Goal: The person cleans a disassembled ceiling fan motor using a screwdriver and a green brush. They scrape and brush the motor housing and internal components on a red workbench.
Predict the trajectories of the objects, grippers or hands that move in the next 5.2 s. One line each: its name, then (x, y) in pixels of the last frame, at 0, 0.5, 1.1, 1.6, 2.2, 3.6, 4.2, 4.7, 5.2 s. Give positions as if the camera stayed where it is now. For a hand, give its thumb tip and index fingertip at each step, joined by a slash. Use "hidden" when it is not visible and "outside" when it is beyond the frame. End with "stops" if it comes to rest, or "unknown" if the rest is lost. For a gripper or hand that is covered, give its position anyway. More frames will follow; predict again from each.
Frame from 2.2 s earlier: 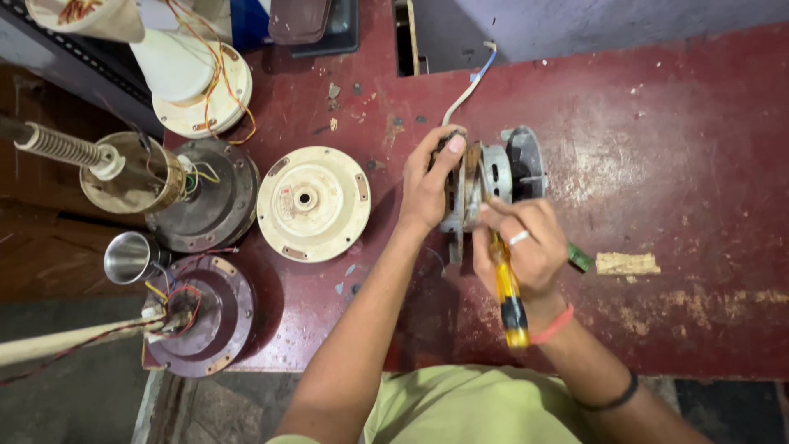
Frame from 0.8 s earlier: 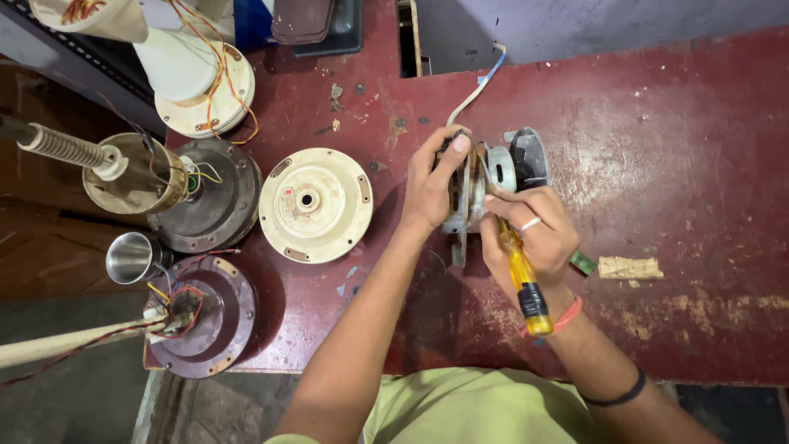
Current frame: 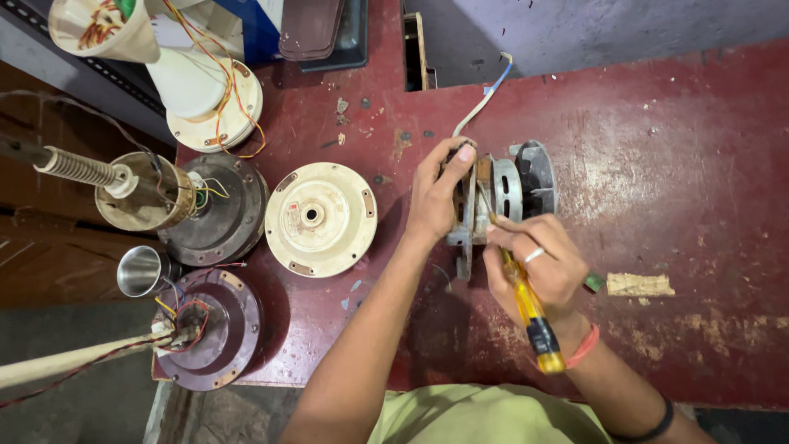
yellow-handled screwdriver: (519, 282) (508, 258) (507, 259) (505, 295) (602, 177) (597, 161) (594, 164) (576, 170) (599, 171)
grey metal motor with cable: (498, 201) (497, 200) (499, 197) (498, 207) (483, 220) stops
left hand: (466, 145)/(472, 147) (466, 150)/(472, 151) (465, 153)/(471, 151) (462, 168)/(471, 146) (442, 210)/(452, 171) (454, 217)/(454, 178) stops
right hand: (490, 228)/(489, 216) (487, 230)/(488, 218) (487, 228)/(488, 219) (478, 238)/(476, 227) (534, 189)/(536, 178) (524, 184)/(524, 176) (519, 183)/(522, 178) (518, 190)/(519, 185) (524, 183)/(529, 177)

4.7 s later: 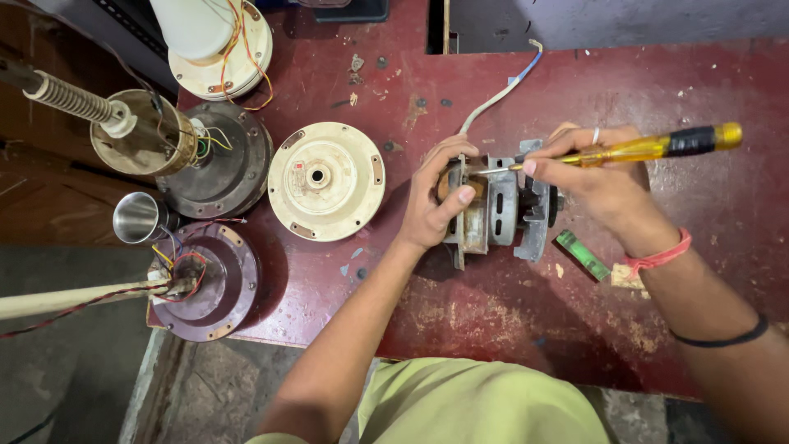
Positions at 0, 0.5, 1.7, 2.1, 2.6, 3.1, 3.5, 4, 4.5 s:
yellow-handled screwdriver: (607, 154) (632, 157) (635, 151) (632, 157) (610, 157) (634, 153) (637, 147) (636, 146) (624, 146)
right hand: (540, 170)/(542, 165) (547, 163)/(554, 157) (545, 162)/(552, 165) (546, 161)/(554, 158) (541, 170)/(546, 166) (549, 164)/(555, 159) (560, 167)/(567, 161) (557, 164)/(563, 158) (553, 164)/(559, 160)

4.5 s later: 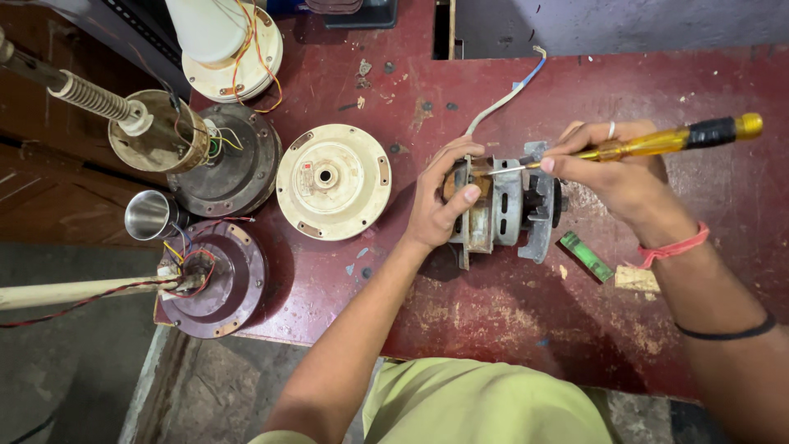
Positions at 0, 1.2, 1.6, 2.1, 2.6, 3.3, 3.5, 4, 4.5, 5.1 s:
yellow-handled screwdriver: (623, 149) (638, 147) (632, 144) (629, 141) (629, 143) (635, 145) (605, 143) (631, 151) (601, 147) (599, 151)
right hand: (555, 167)/(561, 162) (552, 154)/(559, 153) (561, 158)/(573, 154) (556, 158)/(563, 153) (554, 154)/(559, 154) (552, 157)/(558, 153) (543, 160)/(549, 159) (548, 159)/(556, 158) (538, 164)/(544, 165) (539, 159)/(546, 160)

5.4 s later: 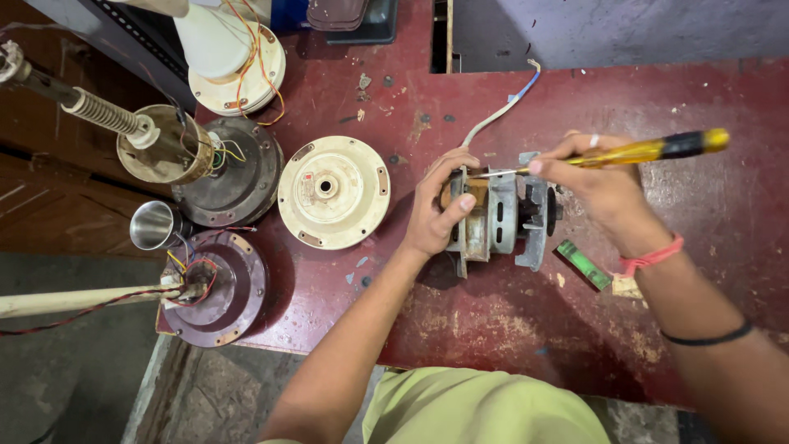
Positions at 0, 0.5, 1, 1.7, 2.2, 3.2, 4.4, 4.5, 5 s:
yellow-handled screwdriver: (597, 158) (611, 152) (596, 156) (593, 161) (617, 165) (618, 161) (544, 277) (578, 207) (524, 114)
right hand: (539, 165)/(547, 165) (545, 164)/(555, 161) (535, 169)/(540, 167) (536, 174)/(540, 173) (539, 171)/(542, 169) (542, 166)/(547, 163) (501, 240)/(503, 227) (513, 201)/(512, 190) (494, 158)/(500, 133)

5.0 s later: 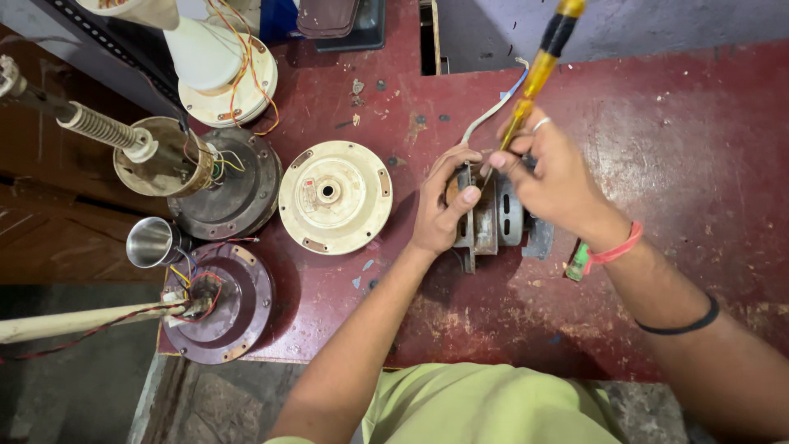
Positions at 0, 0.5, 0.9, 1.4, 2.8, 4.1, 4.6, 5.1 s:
yellow-handled screwdriver: (523, 109) (503, 103) (502, 107) (529, 141) (608, 200) (605, 211) (540, 289) (511, 274)
right hand: (496, 153)/(500, 128) (486, 155)/(491, 135) (482, 157)/(489, 138) (497, 182)/(500, 174) (521, 212)/(530, 205) (519, 213)/(530, 210) (497, 240)/(509, 247) (486, 234)/(499, 247)

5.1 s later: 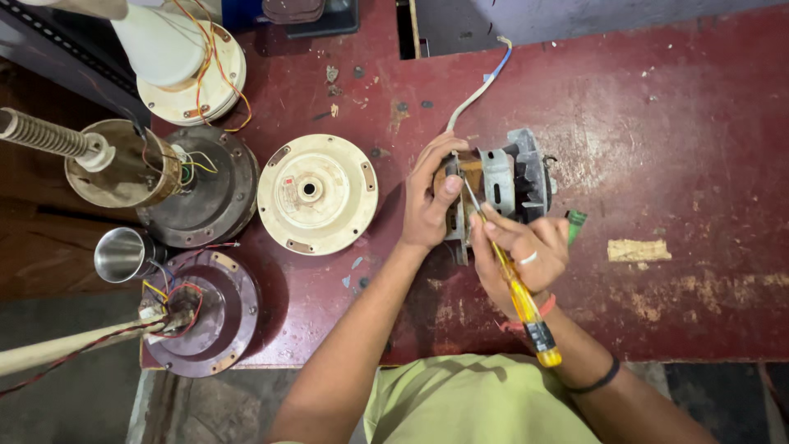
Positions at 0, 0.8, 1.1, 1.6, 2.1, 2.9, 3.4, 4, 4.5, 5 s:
yellow-handled screwdriver: (507, 269) (496, 291) (496, 283) (494, 275) (491, 292) (489, 295) (489, 270) (493, 278) (488, 289) (485, 281)
right hand: (478, 228)/(492, 242) (467, 230)/(481, 245) (470, 227)/(482, 245) (472, 226)/(483, 244) (472, 230)/(482, 247) (478, 229)/(484, 246) (480, 221)/(489, 238) (480, 225)/(488, 239) (474, 225)/(483, 242) (468, 224)/(475, 242)

